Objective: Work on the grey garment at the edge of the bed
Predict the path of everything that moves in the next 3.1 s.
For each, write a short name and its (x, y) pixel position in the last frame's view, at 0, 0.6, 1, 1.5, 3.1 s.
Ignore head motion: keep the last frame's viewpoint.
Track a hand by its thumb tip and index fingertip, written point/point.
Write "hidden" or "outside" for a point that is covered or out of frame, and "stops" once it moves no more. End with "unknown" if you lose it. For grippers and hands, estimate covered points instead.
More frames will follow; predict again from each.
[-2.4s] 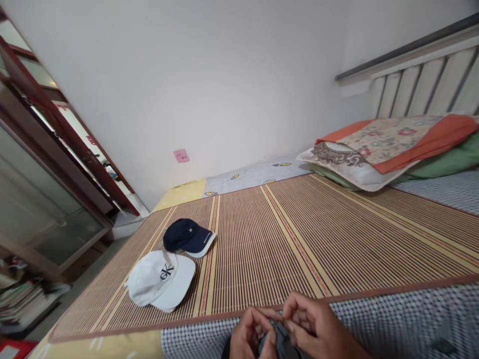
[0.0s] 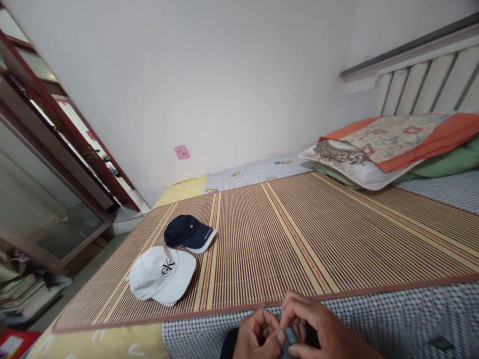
grey fabric cap: (287, 345) (282, 344) (278, 345) (281, 343) (276, 334)
left hand: (282, 330)/(277, 337) (280, 334)/(275, 323) (279, 339)/(274, 329) (272, 331)/(270, 321) (241, 299)/(236, 301)
right hand: (307, 352)/(290, 337) (296, 341)/(284, 332) (295, 330)/(286, 327) (286, 317)/(280, 314) (289, 278)/(282, 287)

